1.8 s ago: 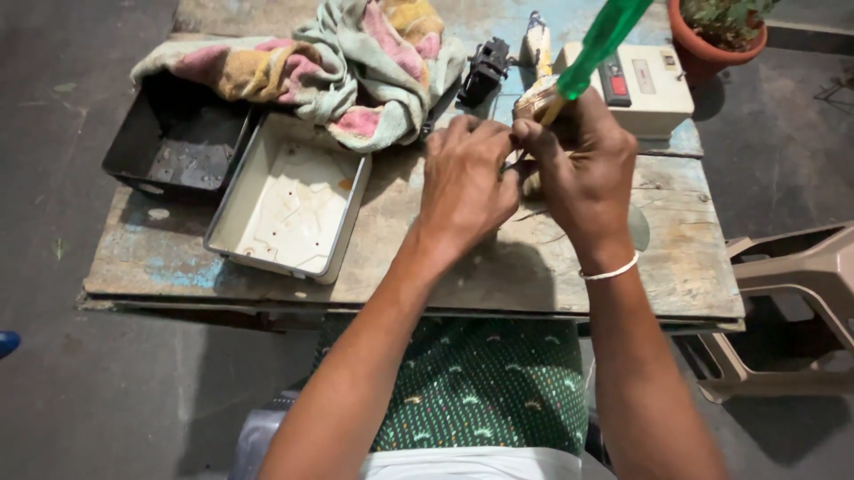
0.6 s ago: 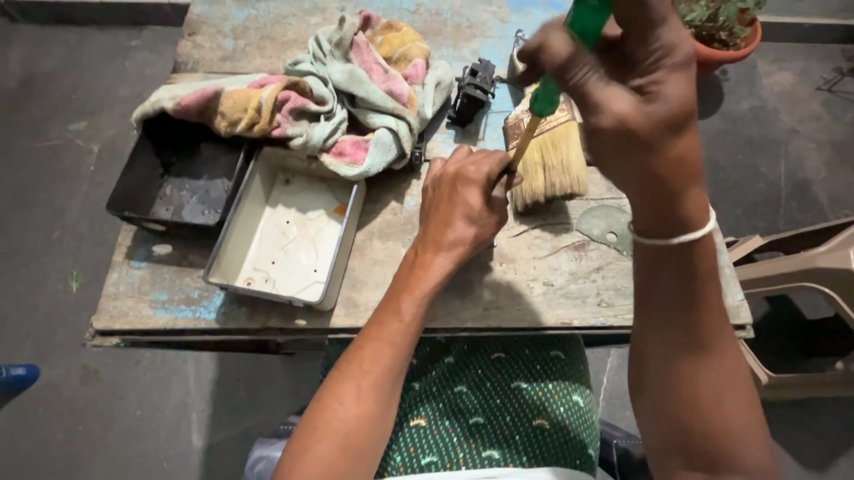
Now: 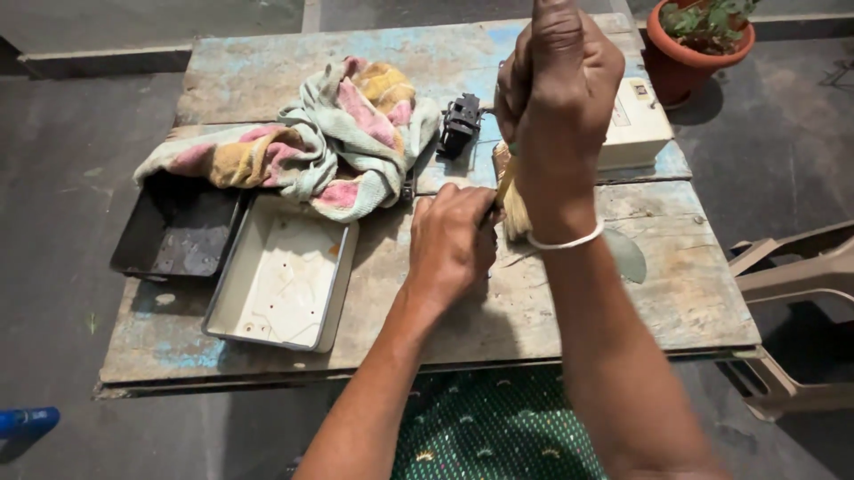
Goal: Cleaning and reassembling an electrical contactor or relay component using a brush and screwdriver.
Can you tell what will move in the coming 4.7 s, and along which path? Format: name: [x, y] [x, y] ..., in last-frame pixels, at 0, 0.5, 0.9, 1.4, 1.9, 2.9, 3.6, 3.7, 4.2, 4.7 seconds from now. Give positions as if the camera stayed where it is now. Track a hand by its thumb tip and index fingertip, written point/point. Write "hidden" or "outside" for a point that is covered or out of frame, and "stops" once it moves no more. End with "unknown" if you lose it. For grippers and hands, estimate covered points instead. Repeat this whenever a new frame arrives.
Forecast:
green-handled screwdriver: [510, 168] [507, 162] [515, 170] [516, 171] [524, 172] [527, 170] [516, 169] [522, 164] [479, 179] [481, 182]
black and grey contactor block: hidden hidden hidden hidden hidden hidden [502, 246] [472, 246] [436, 258] [432, 257]
left hand: [483, 216]/[497, 199] [490, 200]/[494, 209] [501, 211]/[501, 215] [505, 205]/[504, 215] [506, 207]/[510, 215] [508, 210]/[511, 214] [499, 219]/[504, 197] [446, 218]/[455, 188] [408, 264]/[401, 233] [415, 267]/[400, 236]
right hand: outside/[541, 93] [515, 22]/[540, 103] [536, 11]/[530, 104] [549, 15]/[532, 104] [556, 61]/[576, 130] [554, 28]/[555, 110] [526, 35]/[521, 107] [598, 10]/[552, 85] [567, 67]/[523, 137] [531, 137]/[499, 168]

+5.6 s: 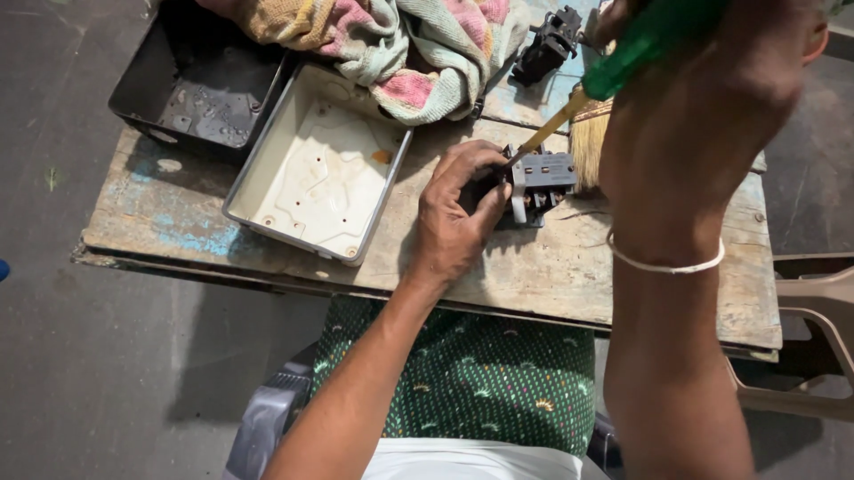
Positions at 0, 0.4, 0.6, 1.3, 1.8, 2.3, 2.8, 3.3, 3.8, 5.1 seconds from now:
green-handled screwdriver: [592, 87] [590, 89] [605, 87] [609, 88] [621, 116] [612, 100] [621, 63] [619, 83] [618, 86] [606, 82]
right hand: [769, 7]/[694, 4] outside/[671, 3] outside/[667, 17] outside/[669, 39] [840, 2]/[667, 78] outside/[665, 26] outside outside/[638, 23] outside/[629, 25] outside/[621, 4]

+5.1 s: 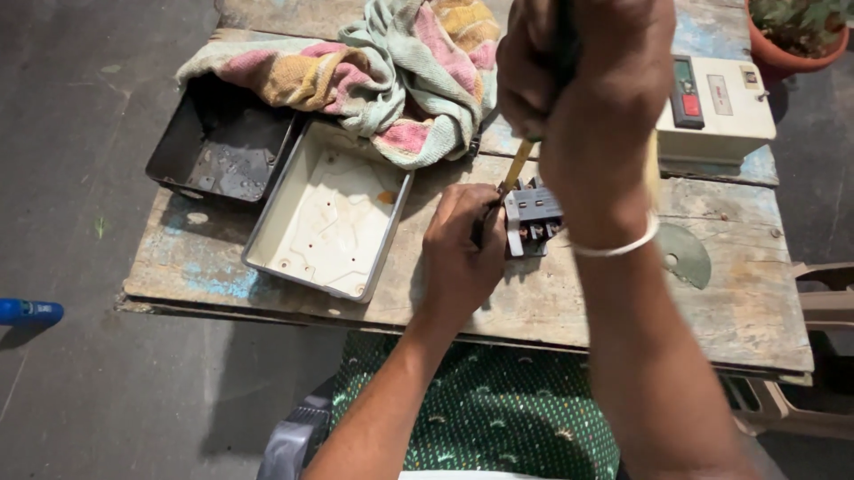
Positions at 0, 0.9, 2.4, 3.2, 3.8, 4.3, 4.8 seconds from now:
green-handled screwdriver: [527, 144] [569, 131] [586, 197] stops
black and grey contactor block: [526, 219] [524, 228] [525, 213] [544, 256] [542, 275] [513, 240] [509, 232]
left hand: [495, 216]/[496, 198] [484, 214]/[491, 201] [526, 237]/[484, 180] [540, 300]/[497, 213] [539, 338]/[512, 231] [509, 252]/[462, 219] [491, 267]/[472, 197]
right hand: outside/[555, 64] outside/[617, 48] [566, 202]/[563, 184] [593, 275]/[599, 250] [586, 302]/[580, 251] [563, 219]/[542, 204] [550, 236]/[542, 207]

